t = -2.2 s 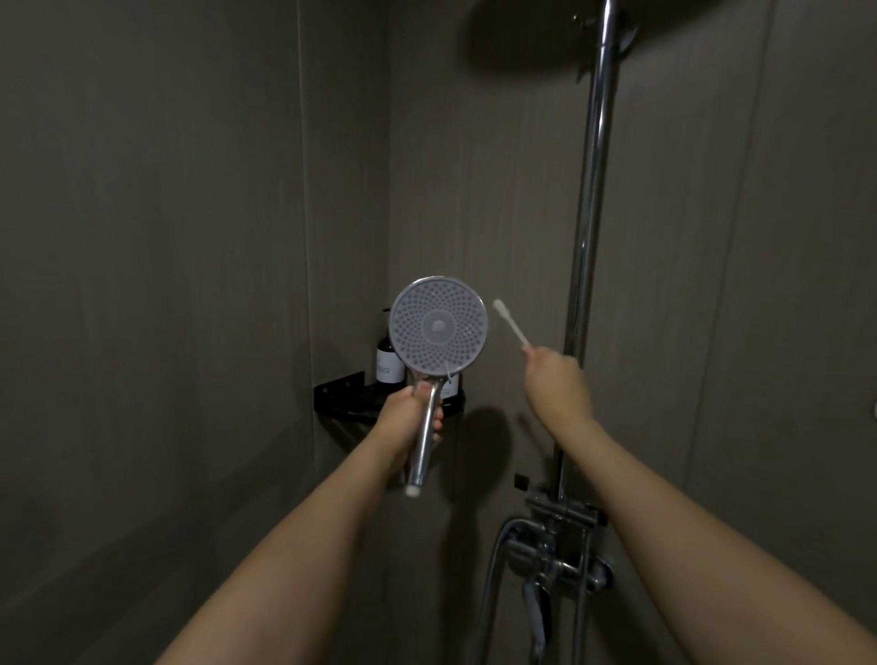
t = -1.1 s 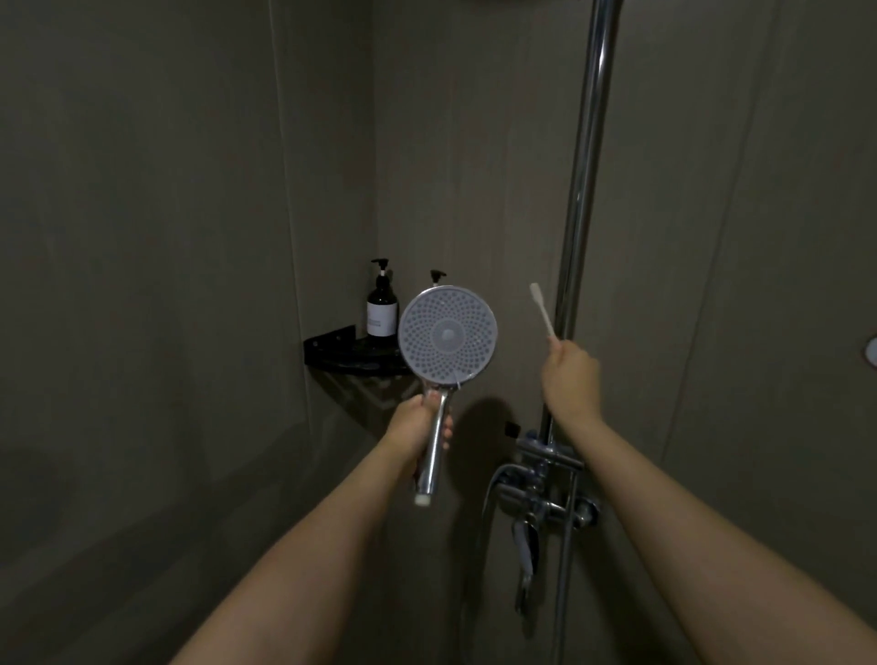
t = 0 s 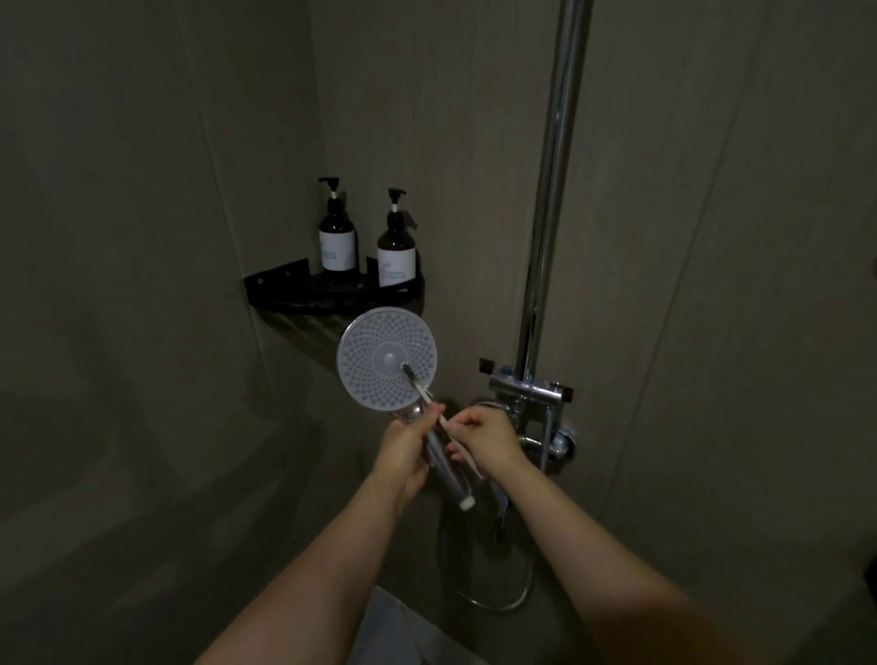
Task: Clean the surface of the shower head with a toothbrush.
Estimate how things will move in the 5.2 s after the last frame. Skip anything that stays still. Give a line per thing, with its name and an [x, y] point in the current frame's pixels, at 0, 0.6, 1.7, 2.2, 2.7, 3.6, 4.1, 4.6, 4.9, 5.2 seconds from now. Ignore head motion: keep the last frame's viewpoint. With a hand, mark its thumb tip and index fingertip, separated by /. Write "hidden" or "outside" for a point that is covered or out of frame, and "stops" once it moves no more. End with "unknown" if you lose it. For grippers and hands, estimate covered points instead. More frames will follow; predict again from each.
round chrome handheld shower head: [397, 381] [418, 397] [440, 403] [444, 404] [440, 403] [435, 457] [437, 483] [444, 485] stops
white toothbrush: [441, 418] [453, 438] [468, 447] [470, 447] [464, 446] [464, 501] [464, 527] [470, 530] stops
chrome faucet lever: [500, 496] [500, 496] [500, 496] [500, 496] [500, 489] [500, 476] stops
left hand: [441, 413]/[445, 409] [453, 427]/[449, 420] [469, 435]/[466, 431] [472, 435]/[471, 431] [467, 436]/[466, 431] [463, 489]/[460, 485] [465, 515]/[461, 509] [471, 521]/[470, 517] stops
right hand: [448, 423]/[444, 428] [504, 415]/[510, 437] [493, 413]/[491, 419] [489, 419]/[486, 427] [506, 424]/[509, 427] [496, 491]/[500, 491] [497, 493]/[507, 498] [491, 497]/[500, 500] [494, 495]/[500, 496] [490, 505]/[495, 510]

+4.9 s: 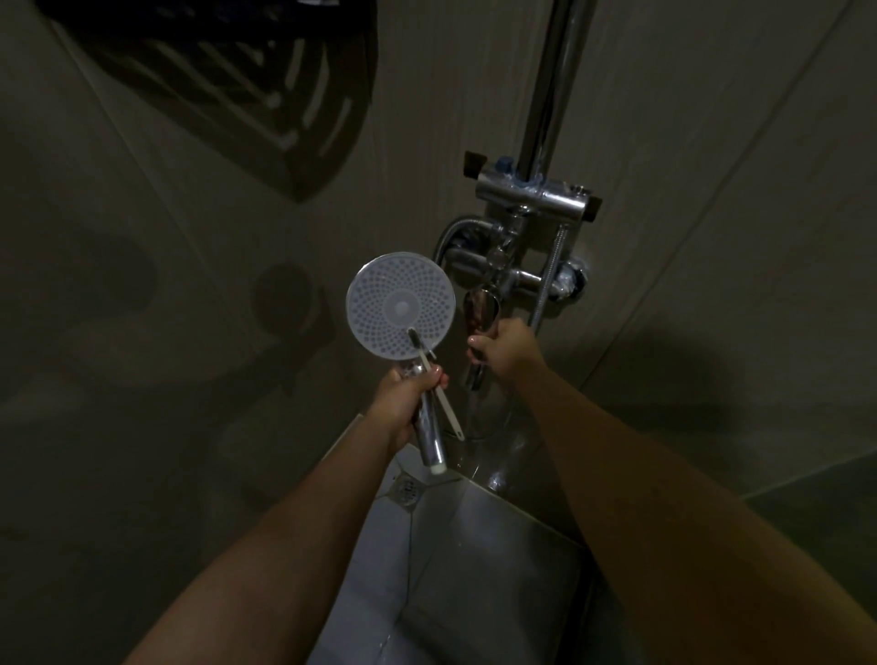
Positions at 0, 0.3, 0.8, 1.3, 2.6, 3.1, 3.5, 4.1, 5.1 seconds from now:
round chrome handheld shower head: [407, 330] [405, 332] [386, 330] [364, 335] [334, 314] [321, 212] [289, 2] outside outside
white toothbrush: [437, 384] [437, 384] [439, 382] [498, 416] [433, 347] [409, 127] outside outside outside
left hand: [440, 372]/[437, 367] [439, 372]/[436, 368] [418, 368]/[410, 360] [400, 370]/[392, 358] [376, 348]/[372, 343] [368, 265]/[363, 263] [354, 113]/[331, 104] outside [288, 4]/outside
right hand: [473, 340]/[480, 343] [467, 351]/[472, 358] [462, 413]/[456, 422] [516, 437]/[519, 440] [467, 358]/[450, 375] [432, 179]/[418, 200] outside outside outside

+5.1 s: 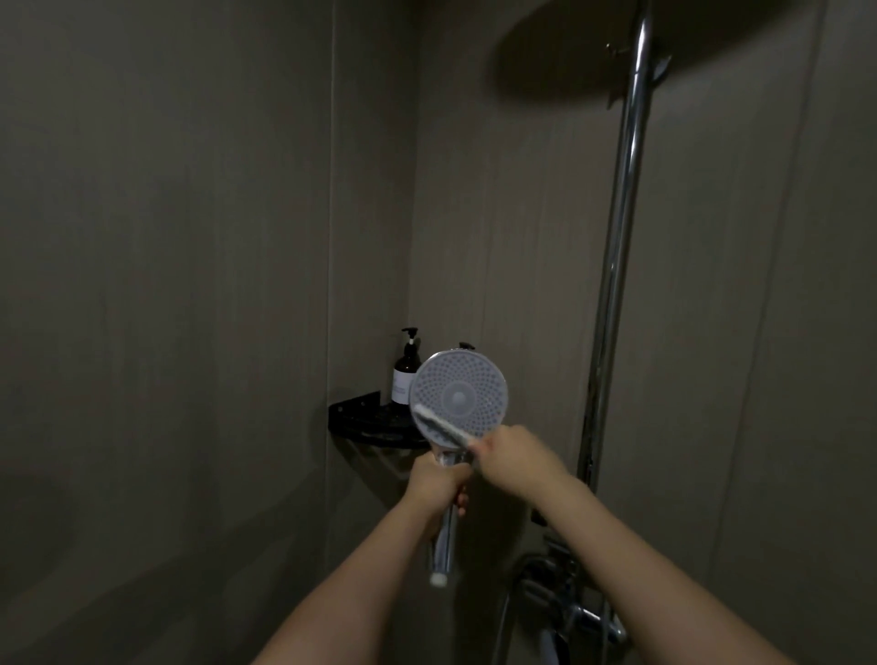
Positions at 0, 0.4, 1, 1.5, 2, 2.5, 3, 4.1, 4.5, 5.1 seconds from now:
round chrome handheld shower head: [455, 422] [453, 425] [447, 422] [442, 425] [439, 427] [434, 423] [437, 437] [439, 421] [442, 415] [438, 409]
white toothbrush: [456, 432] [450, 426] [471, 385] [483, 394] [467, 413] [456, 455] [498, 422] [510, 394] [477, 457] [494, 408]
left hand: [472, 478]/[471, 473] [471, 478]/[468, 473] [466, 476]/[460, 474] [460, 480]/[456, 481] [464, 477]/[457, 481] [460, 476]/[453, 476] [459, 490]/[450, 489] [463, 472]/[455, 468] [466, 467]/[457, 465] [460, 463]/[451, 458]
right hand: [481, 421]/[483, 447] [481, 406]/[479, 430] [485, 396]/[481, 423] [487, 411]/[489, 433] [484, 421]/[484, 445] [477, 446]/[483, 472] [509, 433]/[519, 464] [517, 416]/[512, 437] [495, 449]/[508, 484] [506, 425]/[520, 462]

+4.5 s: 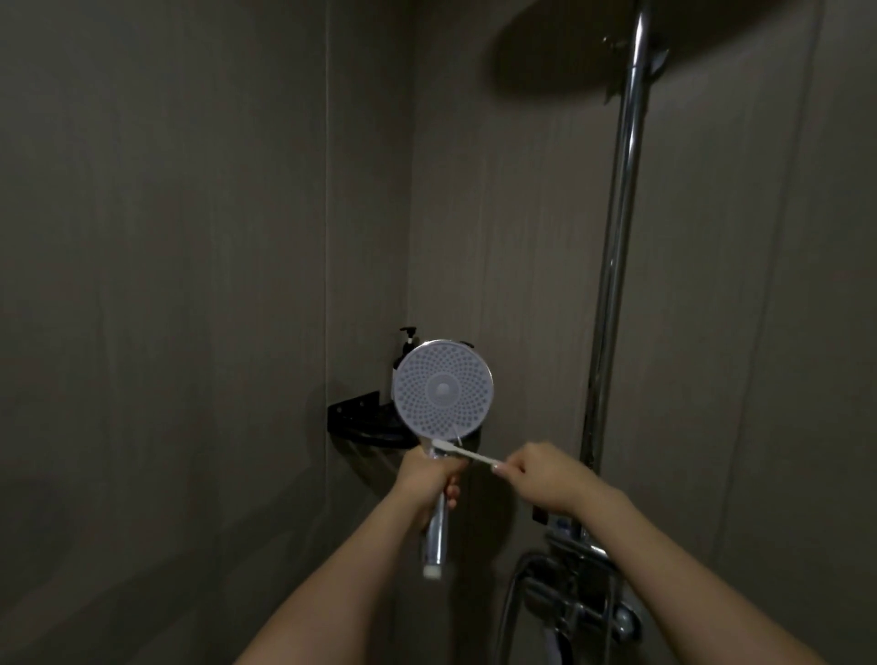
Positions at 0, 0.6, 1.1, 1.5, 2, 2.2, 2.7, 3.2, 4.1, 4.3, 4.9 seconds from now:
round chrome handheld shower head: [441, 414] [437, 409] [440, 408] [423, 399] [435, 405] [436, 400] [434, 361] [448, 331] [435, 331] [426, 327] [419, 334]
white toothbrush: [477, 457] [494, 406] [467, 429] [516, 394] [482, 378] [478, 404] [493, 387] [483, 444] [474, 433] [473, 405] [454, 482]
left hand: [466, 467]/[458, 465] [460, 463]/[451, 458] [461, 462]/[454, 459] [447, 454]/[439, 447] [455, 460]/[448, 455] [461, 446]/[452, 447] [436, 389]/[448, 398] [421, 335]/[464, 361] [409, 347]/[451, 366] [405, 345]/[447, 361] [400, 351]/[443, 364]
right hand: [496, 448]/[509, 483] [506, 424]/[521, 461] [481, 426]/[500, 437] [533, 403]/[540, 428] [494, 392]/[505, 426] [491, 407]/[512, 441] [507, 391]/[535, 426] [500, 430]/[532, 448] [484, 422]/[516, 447] [483, 413]/[509, 445] [468, 474]/[511, 492]

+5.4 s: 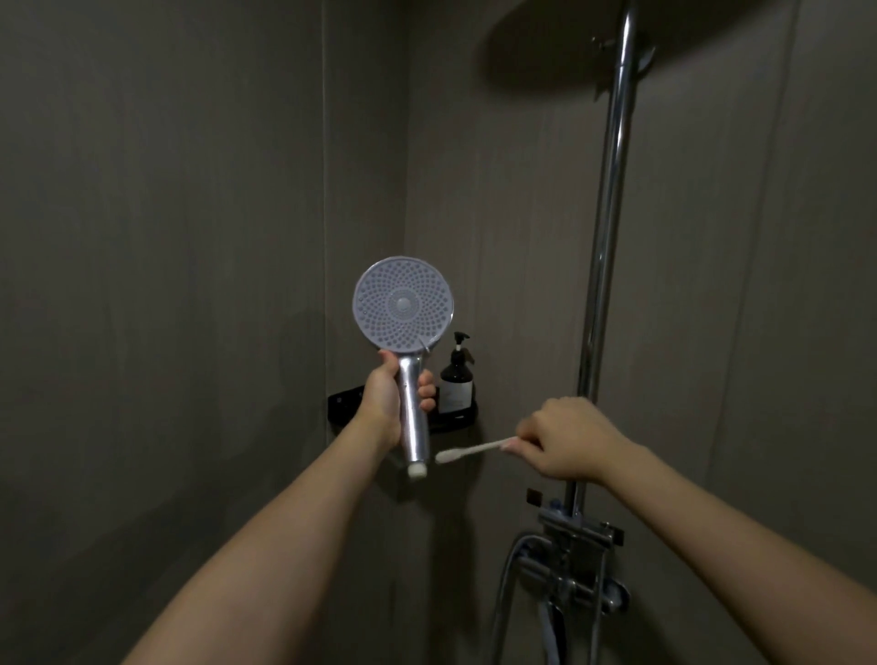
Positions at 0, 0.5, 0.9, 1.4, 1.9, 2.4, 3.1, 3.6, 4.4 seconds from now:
round chrome handheld shower head: [406, 330] [412, 338] [438, 345] [449, 353] [455, 356] [461, 355] [453, 355] [452, 364] [413, 359]
white toothbrush: [482, 447] [507, 423] [464, 406] [465, 362] [459, 341] [458, 355] [483, 376] [498, 369] [504, 393]
left hand: [389, 345]/[431, 358] [396, 351]/[436, 366] [414, 355]/[455, 374] [424, 360]/[465, 386] [431, 361]/[473, 387] [437, 364]/[471, 389] [428, 365]/[464, 393] [431, 372]/[468, 400] [391, 370]/[430, 390]
right hand: [493, 439]/[517, 446] [513, 418]/[544, 444] [478, 402]/[508, 430] [489, 348]/[498, 383] [474, 349]/[490, 383] [472, 363]/[491, 391] [502, 370]/[519, 404] [514, 380]/[530, 411] [515, 398]/[526, 436]

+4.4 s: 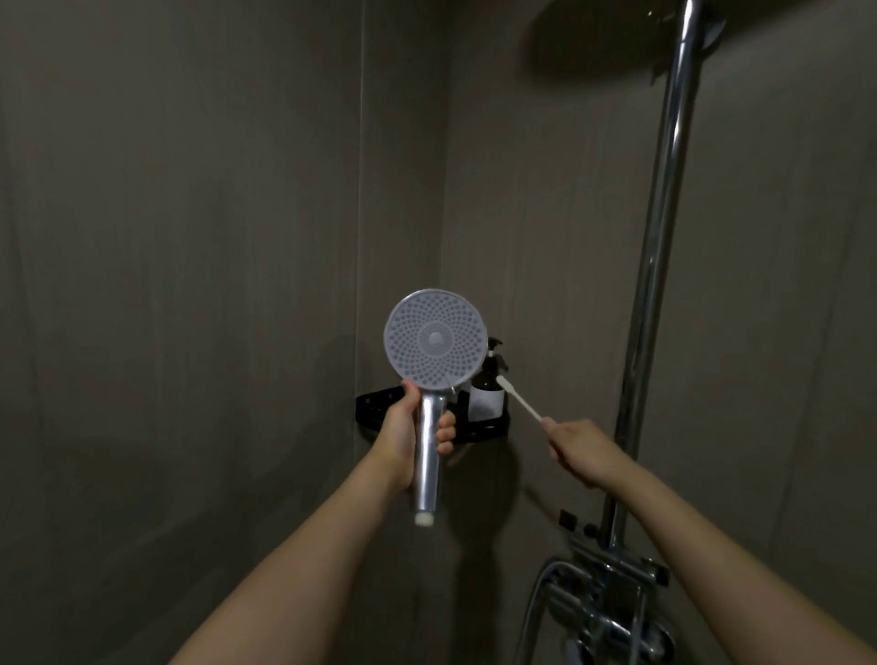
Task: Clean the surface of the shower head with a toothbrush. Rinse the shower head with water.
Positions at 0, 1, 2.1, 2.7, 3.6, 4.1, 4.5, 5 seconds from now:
round chrome handheld shower head: [434, 365] [405, 313] [477, 416] [480, 564] outside outside outside outside
white toothbrush: [529, 407] [421, 404] [423, 419] [423, 419] hidden hidden hidden hidden
left hand: [411, 375]/[451, 399] [389, 320]/[416, 337] [487, 445]/[499, 443] [492, 603]/[505, 598] outside outside outside outside
right hand: [544, 413]/[553, 456] [431, 410]/[436, 417] [485, 495]/[482, 509] [495, 660]/outside outside outside outside/[556, 637] outside/[557, 637]

